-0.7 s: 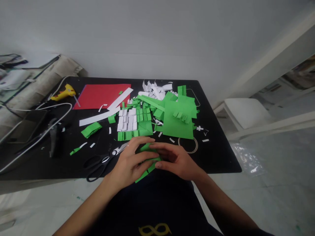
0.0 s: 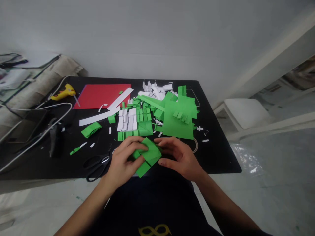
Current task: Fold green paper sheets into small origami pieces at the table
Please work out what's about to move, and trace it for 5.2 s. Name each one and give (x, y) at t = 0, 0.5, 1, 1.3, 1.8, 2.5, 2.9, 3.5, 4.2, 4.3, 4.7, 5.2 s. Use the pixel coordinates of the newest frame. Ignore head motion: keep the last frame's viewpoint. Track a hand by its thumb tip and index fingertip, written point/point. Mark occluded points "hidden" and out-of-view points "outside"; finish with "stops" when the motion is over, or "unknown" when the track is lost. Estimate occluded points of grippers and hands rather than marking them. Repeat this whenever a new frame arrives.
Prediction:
small folded green paper: (147, 156) (150, 157) (151, 159) (151, 159) (151, 160) (151, 163) (152, 164) (152, 164) (152, 165) (152, 164) (152, 164) (152, 157)
left hand: (142, 152)/(146, 151) (145, 153)/(152, 148) (148, 154)/(152, 148) (146, 150)/(150, 149) (148, 150)/(150, 148) (151, 152)/(154, 148) (151, 153)/(153, 149) (150, 150)/(154, 149) (151, 153)/(153, 149) (150, 152)/(153, 149) (149, 151)/(153, 150) (151, 148)/(150, 143)
right hand: (158, 162)/(160, 147) (160, 149)/(161, 146) (160, 148)/(161, 147) (159, 152)/(159, 149) (154, 153)/(153, 150) (155, 152)/(157, 155) (156, 149)/(156, 152) (157, 149)/(157, 151) (157, 149)/(157, 152) (157, 149)/(157, 152) (157, 149)/(157, 151) (165, 144)/(163, 142)

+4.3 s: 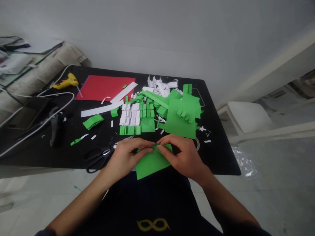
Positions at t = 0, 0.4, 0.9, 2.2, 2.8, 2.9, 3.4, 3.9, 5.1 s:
small folded green paper: (154, 161) (154, 161) (154, 154) (161, 148) (157, 149) (157, 149) (157, 156) (155, 155) (151, 151)
left hand: (152, 149)/(155, 146) (151, 148)/(155, 146) (153, 145)/(152, 139) (151, 147)/(154, 146) (150, 145)/(151, 143) (150, 145)/(151, 144) (152, 146)/(153, 145) (151, 144)/(151, 141) (149, 142)/(152, 140)
right hand: (159, 146)/(160, 149) (159, 146)/(159, 148) (168, 142)/(166, 139) (168, 142)/(162, 137) (168, 144)/(158, 142) (168, 143)/(158, 142) (159, 138)/(154, 137) (156, 139)/(156, 138) (159, 139)/(163, 131)

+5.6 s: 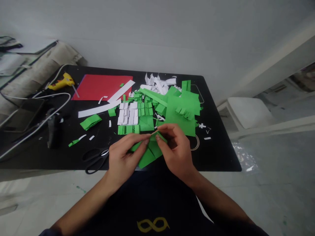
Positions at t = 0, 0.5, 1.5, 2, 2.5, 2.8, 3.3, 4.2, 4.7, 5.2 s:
left hand: (146, 141)/(150, 138) (148, 140)/(151, 137) (146, 140)/(149, 136) (146, 141)/(148, 135) (140, 140)/(140, 134) (139, 142)/(139, 136) (142, 142)/(142, 138) (141, 142)/(142, 137) (144, 143)/(145, 138) (145, 143)/(147, 138)
right hand: (157, 137)/(158, 129) (156, 137)/(157, 129) (153, 140)/(159, 130) (155, 146)/(158, 130) (165, 148)/(162, 141) (165, 148)/(157, 146) (165, 148)/(157, 149) (161, 160)/(158, 149) (159, 155)/(159, 145) (159, 145)/(160, 135)

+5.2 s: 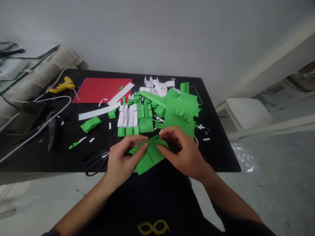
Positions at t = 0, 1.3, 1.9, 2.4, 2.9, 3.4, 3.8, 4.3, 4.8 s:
small folded green paper: (149, 154) (150, 162) (150, 165) (150, 163) (150, 161) (150, 164) stops
left hand: (145, 145)/(146, 140) (148, 148)/(153, 147) (150, 151)/(154, 149) (148, 149)/(150, 151) (148, 151)/(150, 147) (148, 150)/(150, 151) (149, 153)/(150, 156) stops
right hand: (158, 146)/(159, 137) (155, 148)/(156, 145) (154, 152)/(156, 151) (154, 150)/(156, 150) (155, 150)/(152, 148) (155, 152)/(152, 150) (158, 159)/(154, 154) (159, 161)/(154, 156) (156, 154)/(154, 151)

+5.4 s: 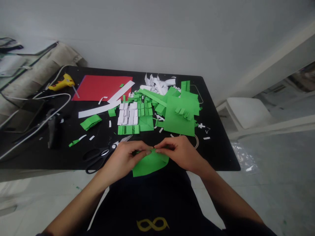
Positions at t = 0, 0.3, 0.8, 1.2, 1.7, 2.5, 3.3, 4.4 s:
small folded green paper: (150, 162) (150, 162) (150, 162) (150, 162) (148, 168) (149, 168) (149, 159) (154, 151)
left hand: (149, 151)/(152, 153) (148, 151)/(152, 153) (151, 151)/(153, 150) (150, 151)/(153, 152) (151, 153)/(152, 157) (152, 153)/(151, 159) (148, 146)/(149, 149) (146, 146)/(148, 144)
right hand: (155, 151)/(153, 150) (155, 150)/(153, 149) (154, 151)/(154, 149) (154, 151)/(156, 151) (153, 154)/(154, 153) (157, 160)/(154, 152) (159, 150)/(156, 143) (165, 141)/(161, 139)

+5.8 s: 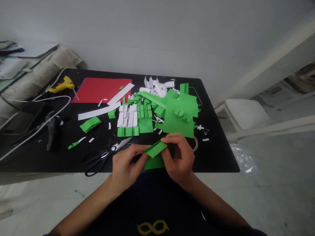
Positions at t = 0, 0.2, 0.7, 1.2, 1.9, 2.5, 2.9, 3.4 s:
small folded green paper: (155, 155) (155, 153) (155, 156) (156, 159) (155, 160) (158, 158) (158, 159) (158, 161)
right hand: (164, 146)/(162, 142) (170, 142)/(166, 135) (159, 141)/(159, 143) (156, 146)/(156, 143) (156, 146)/(155, 144) (163, 144)/(161, 141) (164, 146)/(163, 142) (165, 149)/(163, 145)

